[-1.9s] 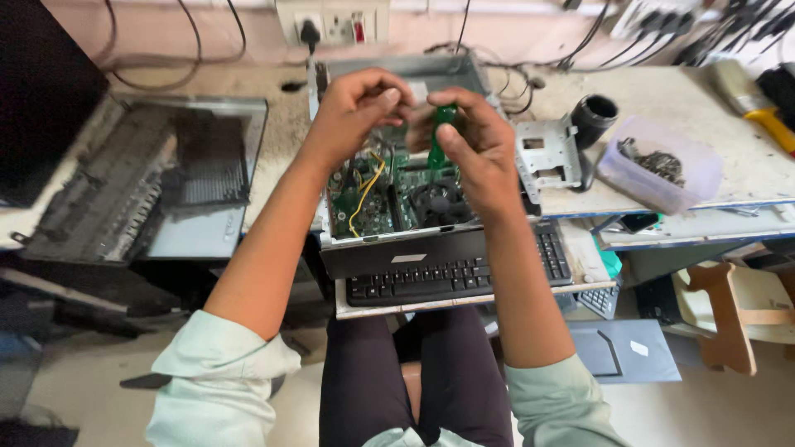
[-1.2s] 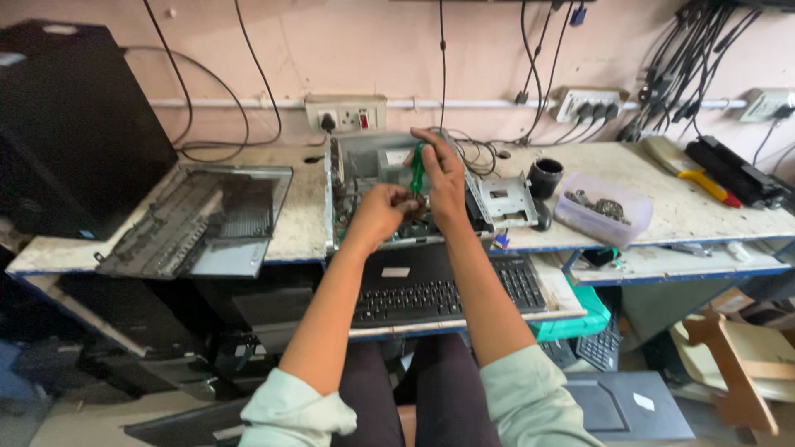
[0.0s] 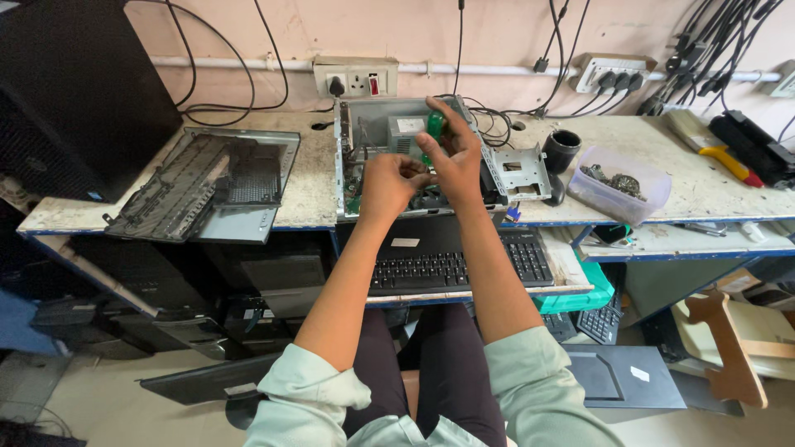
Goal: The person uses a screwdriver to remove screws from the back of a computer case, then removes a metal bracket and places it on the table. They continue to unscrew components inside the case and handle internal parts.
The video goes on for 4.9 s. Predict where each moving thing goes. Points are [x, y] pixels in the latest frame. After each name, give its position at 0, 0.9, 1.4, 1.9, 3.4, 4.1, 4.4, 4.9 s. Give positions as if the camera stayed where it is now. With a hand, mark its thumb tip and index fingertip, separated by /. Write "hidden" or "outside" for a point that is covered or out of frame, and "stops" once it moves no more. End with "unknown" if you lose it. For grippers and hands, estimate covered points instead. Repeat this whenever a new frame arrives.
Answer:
right hand: [417, 134]/[430, 96] [428, 128]/[431, 101] [430, 130]/[433, 97] [427, 136]/[431, 101] [421, 133]/[432, 105] [433, 127]/[430, 104] [437, 127]/[436, 98] [443, 131]/[438, 101]

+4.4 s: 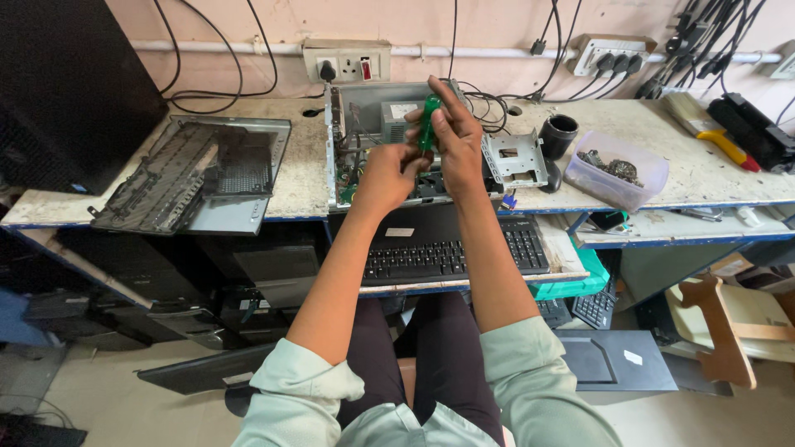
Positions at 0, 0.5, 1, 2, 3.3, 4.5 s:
green-handled screwdriver: [426, 137] [432, 142] [431, 142] [431, 130] [414, 131] [490, 112]
right hand: [434, 115]/[433, 84] [440, 119]/[435, 88] [433, 116]/[422, 90] [406, 133]/[417, 104] [406, 134]/[401, 120] [479, 116]/[508, 80]

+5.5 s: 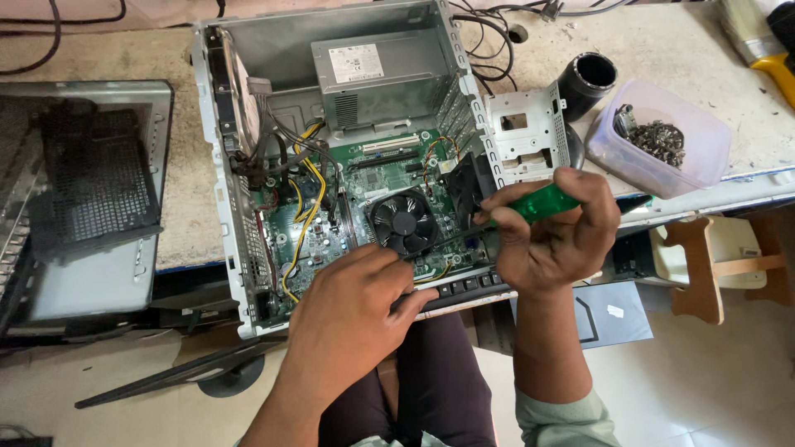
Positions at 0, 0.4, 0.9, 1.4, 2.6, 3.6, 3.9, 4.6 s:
green-handled screwdriver: [527, 209] [532, 210] [492, 227] [479, 207] [484, 221] [478, 236] hidden hidden
left hand: [431, 301]/[398, 292] [434, 295]/[396, 284] [443, 288]/[416, 277] [459, 215]/[466, 214] [484, 244]/[459, 227] [489, 240]/[477, 225] [486, 244]/[468, 226] [481, 257]/[467, 238]
right hand: [501, 209]/[574, 174] [479, 196]/[581, 175] [511, 193]/[500, 164] [515, 155]/[505, 118] [468, 188]/[537, 196] [490, 224]/[478, 213] [500, 225]/[513, 208] [500, 254]/[528, 240]

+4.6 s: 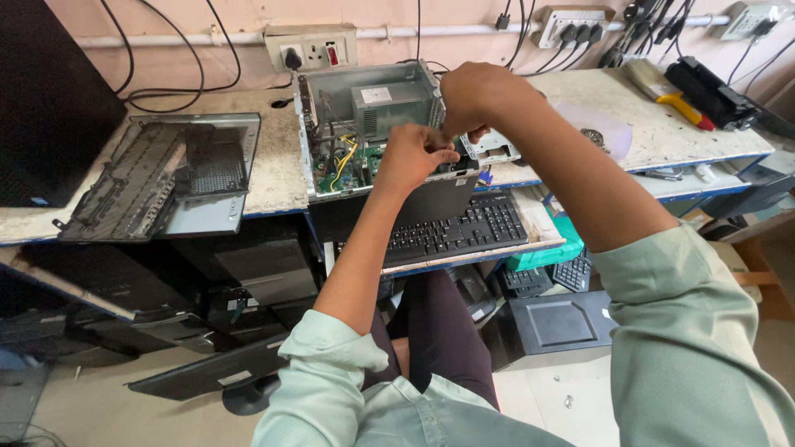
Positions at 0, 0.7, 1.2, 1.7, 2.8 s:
right hand: [460, 141]/[475, 132] [449, 130]/[445, 118] [441, 144]/[454, 116] [445, 136]/[469, 127] [451, 135]/[454, 108]

